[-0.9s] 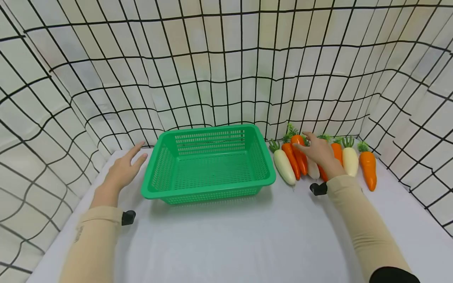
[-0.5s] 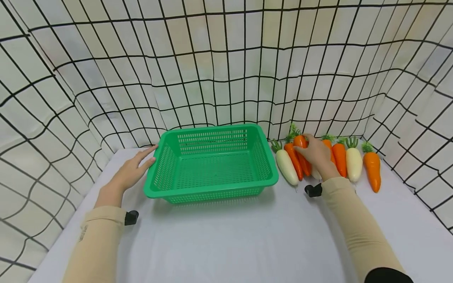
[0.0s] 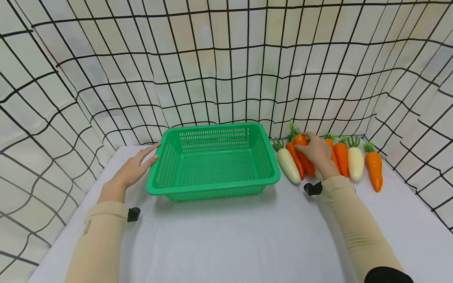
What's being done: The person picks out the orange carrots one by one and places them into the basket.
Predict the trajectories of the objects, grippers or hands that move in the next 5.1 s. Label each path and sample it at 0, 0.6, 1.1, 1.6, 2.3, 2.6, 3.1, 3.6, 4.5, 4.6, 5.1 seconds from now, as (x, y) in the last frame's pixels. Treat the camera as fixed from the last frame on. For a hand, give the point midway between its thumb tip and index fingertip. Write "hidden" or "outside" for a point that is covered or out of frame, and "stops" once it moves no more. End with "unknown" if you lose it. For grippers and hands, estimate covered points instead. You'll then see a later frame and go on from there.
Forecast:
orange toy carrot: (304, 154) (306, 138) (292, 125) (267, 125) (232, 127) (219, 133) (211, 149) (209, 159) (207, 166) stops
right hand: (289, 140) (289, 125) (273, 114) (249, 112) (214, 114) (204, 118) (192, 136) (195, 146) (198, 155) (198, 155) (203, 150)

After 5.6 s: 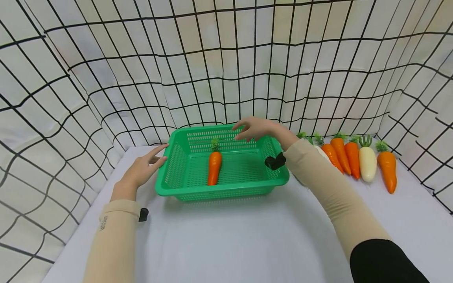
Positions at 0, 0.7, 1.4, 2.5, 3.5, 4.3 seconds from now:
orange toy carrot: (302, 156) (302, 156) (305, 158) (307, 156) (307, 138) (292, 127)
right hand: (226, 135) (277, 132) (289, 145) (290, 141) (293, 120) (279, 109)

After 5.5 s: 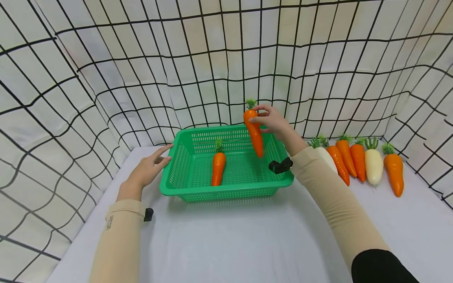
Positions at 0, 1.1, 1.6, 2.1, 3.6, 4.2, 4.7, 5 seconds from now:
orange toy carrot: (254, 132) (239, 155) (237, 161) (235, 166) (229, 169) stops
right hand: (243, 116) (224, 139) (223, 149) (224, 156) (237, 133) (281, 126) (310, 137) (318, 143)

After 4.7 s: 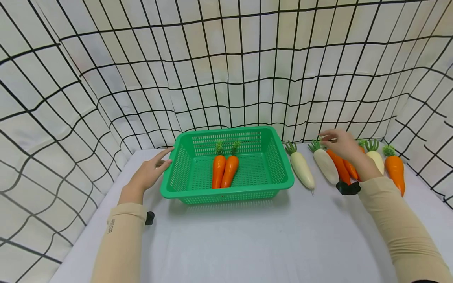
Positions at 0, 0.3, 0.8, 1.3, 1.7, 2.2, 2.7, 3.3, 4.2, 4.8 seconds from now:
orange toy carrot: (340, 167) (340, 167) (340, 166) (337, 167) (338, 166) (341, 157) (332, 145) (306, 133) (265, 131) (249, 143)
right hand: (310, 139) (318, 145) (322, 151) (319, 154) (319, 153) (324, 143) (315, 130) (291, 116) (251, 115) (233, 129)

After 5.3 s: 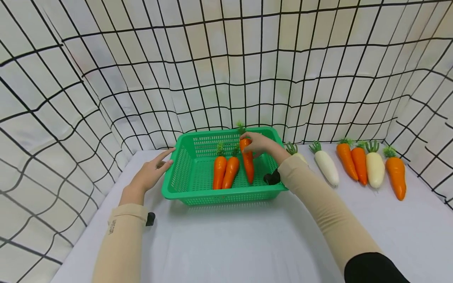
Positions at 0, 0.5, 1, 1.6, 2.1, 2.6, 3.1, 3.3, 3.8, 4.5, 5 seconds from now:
orange toy carrot: (248, 160) (243, 172) stops
orange toy carrot: (348, 160) (348, 160) (348, 160) (348, 160) (348, 160) (348, 160) (347, 160) (347, 160) (345, 159) (345, 145) (319, 131)
right hand: (232, 145) (236, 157) (236, 155) (260, 134) (305, 132) (330, 144) (333, 148) (333, 149) (331, 147) (332, 128) (310, 112)

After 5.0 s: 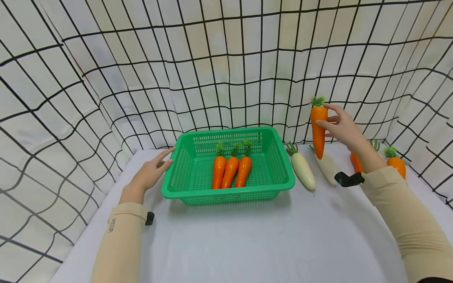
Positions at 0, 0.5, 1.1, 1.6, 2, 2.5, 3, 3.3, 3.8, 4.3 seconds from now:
orange toy carrot: (319, 130) (291, 129) (264, 141) (258, 152) (254, 160) (252, 168) stops
right hand: (310, 112) (281, 110) (251, 126) (243, 137) (240, 144) (242, 158) (243, 159) (245, 149) (269, 136) (315, 133)

